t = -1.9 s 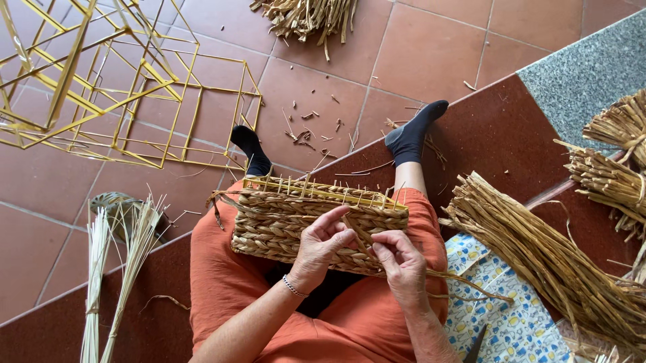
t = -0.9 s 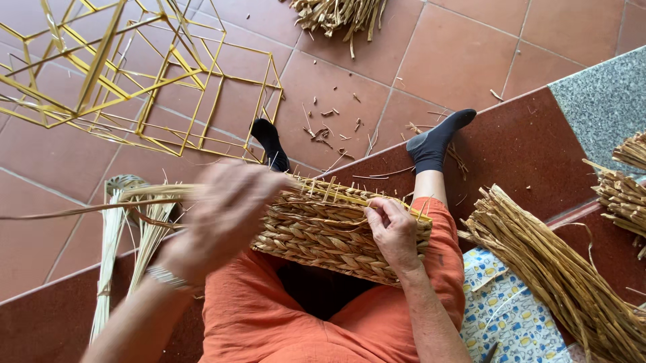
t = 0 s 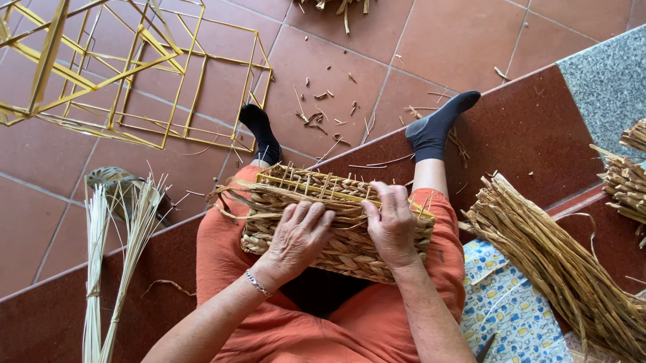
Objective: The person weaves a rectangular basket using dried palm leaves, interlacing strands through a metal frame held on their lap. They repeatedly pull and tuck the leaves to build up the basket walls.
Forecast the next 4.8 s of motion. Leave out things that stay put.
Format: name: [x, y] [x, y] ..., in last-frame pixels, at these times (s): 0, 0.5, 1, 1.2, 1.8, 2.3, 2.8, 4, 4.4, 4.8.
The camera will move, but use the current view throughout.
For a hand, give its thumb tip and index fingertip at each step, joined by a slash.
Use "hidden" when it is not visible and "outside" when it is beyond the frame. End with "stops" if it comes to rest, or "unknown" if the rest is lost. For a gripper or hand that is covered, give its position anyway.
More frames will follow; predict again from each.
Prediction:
long dried leaf strand: [278, 214] [268, 244] [288, 165] [339, 163] [360, 177] [371, 159] [381, 166] hidden hidden hidden
left hand: [327, 234]/[331, 214] [307, 245]/[315, 229] [325, 206]/[327, 193] [351, 218]/[362, 199] [342, 237]/[354, 217] [318, 157]/[326, 152] [345, 213]/[362, 217] [328, 199]/[334, 198] [278, 148]/[282, 130] [341, 196]/[350, 199]
right hand: [366, 203]/[372, 188] [365, 222]/[356, 207] [354, 225]/[357, 217] [355, 229]/[360, 223] [355, 235]/[354, 226] [350, 233]/[352, 223] [349, 233]/[353, 214] [371, 225]/[381, 220] [377, 227]/[382, 223] [366, 220]/[367, 214]

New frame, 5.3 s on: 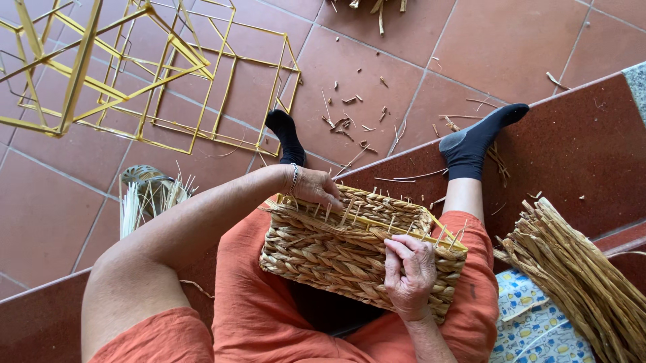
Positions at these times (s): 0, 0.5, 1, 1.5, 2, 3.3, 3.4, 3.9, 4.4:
woven rectangular basket on yellow frame: [363, 250] [362, 249] [363, 253] [362, 248] [364, 257] [371, 241] [374, 241] [380, 245] [378, 244]
left hand: [338, 212]/[334, 212] [330, 213]/[332, 208] [370, 211]/[372, 211] [325, 254]/[339, 234] [320, 285]/[315, 275] [260, 244]/[252, 237] [248, 248]/[243, 230] [328, 259]/[330, 250] [351, 292]/[362, 275]
right hand: [389, 247]/[389, 242] [388, 245]/[387, 240] [388, 245]/[388, 240] [383, 249]/[375, 233] [471, 269]/[476, 260] [458, 244]/[484, 228] [452, 248]/[478, 235] [373, 251]/[370, 238] [381, 235]/[383, 228]

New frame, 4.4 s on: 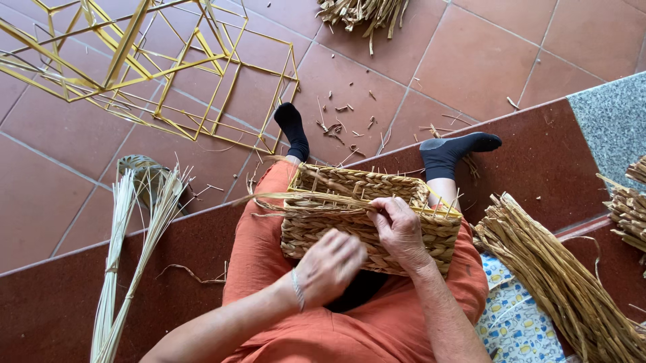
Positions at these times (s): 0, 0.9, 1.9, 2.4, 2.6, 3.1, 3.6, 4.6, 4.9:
left hand: [348, 254]/[359, 237] [341, 223]/[351, 205] [307, 226]/[306, 223] [321, 235]/[322, 212] [317, 223]/[323, 214] [340, 244]/[350, 228] [347, 212]/[348, 206] [303, 225]/[302, 217] [288, 222]/[291, 203]
right hand: [372, 212]/[374, 205] [362, 214]/[360, 209] [362, 208]/[366, 206] [360, 209]/[350, 198] [361, 219]/[353, 203] [359, 210]/[358, 202] [361, 211]/[356, 201] [351, 201]/[360, 190] [350, 204]/[341, 196]

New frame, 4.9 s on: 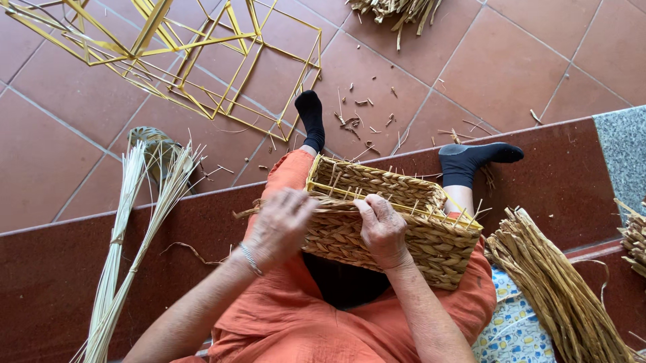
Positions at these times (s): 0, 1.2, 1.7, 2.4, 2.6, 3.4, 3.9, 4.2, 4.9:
left hand: [303, 218]/[309, 199] [338, 220]/[343, 201] [302, 224]/[299, 218] [335, 231]/[346, 207] [352, 205]/[350, 183] [347, 225]/[355, 214] [330, 201]/[331, 192] [325, 210]/[333, 191] [297, 217]/[293, 220]
right hand: [369, 206]/[361, 198] [366, 202]/[370, 193] [364, 202]/[366, 196] [367, 201]/[369, 196] [369, 202]/[371, 198] [358, 203]/[357, 198] [354, 204]/[357, 201] [353, 199]/[358, 200] [356, 197]/[369, 191]

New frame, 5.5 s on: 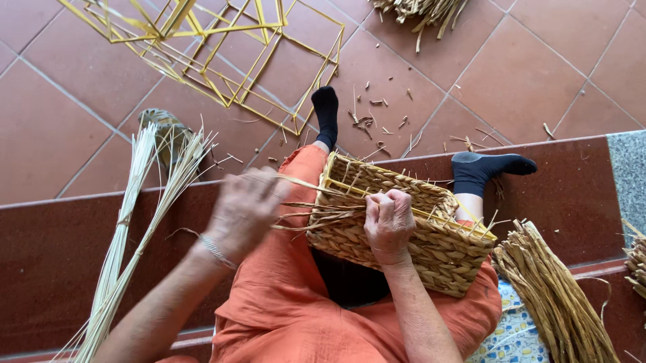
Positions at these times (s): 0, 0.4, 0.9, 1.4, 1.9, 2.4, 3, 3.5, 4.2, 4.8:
woven rectangular basket on yellow frame: [400, 224] [402, 222] [406, 223] [404, 223] [401, 224] [391, 230] [367, 232] [399, 226] stops
long dried leaf strand: hidden hidden hidden hidden hidden hidden [575, 345] [535, 343] [396, 283] hidden
left hand: [272, 212]/[275, 191] [314, 225]/[320, 215] [347, 214]/[355, 198] [352, 219]/[356, 214] [323, 195]/[320, 186] [303, 203]/[302, 203] [287, 202]/[288, 200] [347, 245]/[354, 235] [291, 225]/[296, 218] [292, 250]/[295, 243]
right hand: [369, 198]/[374, 198] [371, 211]/[367, 195] [372, 205]/[373, 194] [364, 202]/[364, 194] [362, 198]/[364, 196] [425, 232]/[430, 226] [504, 282]/[513, 282] [475, 283]/[483, 289] [332, 243]/[337, 245] [357, 273]/[356, 247]

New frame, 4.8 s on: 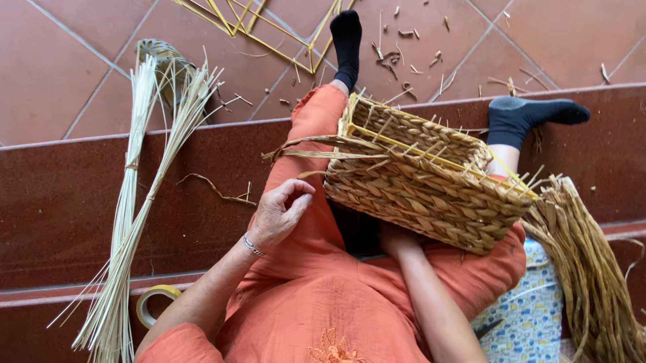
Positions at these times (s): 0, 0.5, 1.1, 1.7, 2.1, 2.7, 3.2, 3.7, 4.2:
long dried leaf strand: hidden hidden [344, 235] [208, 160] [272, 121] [311, 134] [315, 136] [309, 98] [372, 98]
left hand: [308, 199]/[310, 191] [310, 201]/[313, 194] [334, 210]/[345, 208] [110, 118]/[102, 103] [354, 136]/[353, 129] [380, 159]/[389, 148] [341, 163]/[346, 152] [360, 167]/[371, 153] [380, 131]/[377, 123]
right hand: [373, 223]/[373, 197] [364, 211]/[364, 192] [353, 281]/[354, 271] [380, 192]/[382, 180] [394, 149]/[398, 144] [398, 152]/[399, 149] [391, 145]/[382, 134] [386, 143]/[387, 136] [395, 139]/[393, 132]

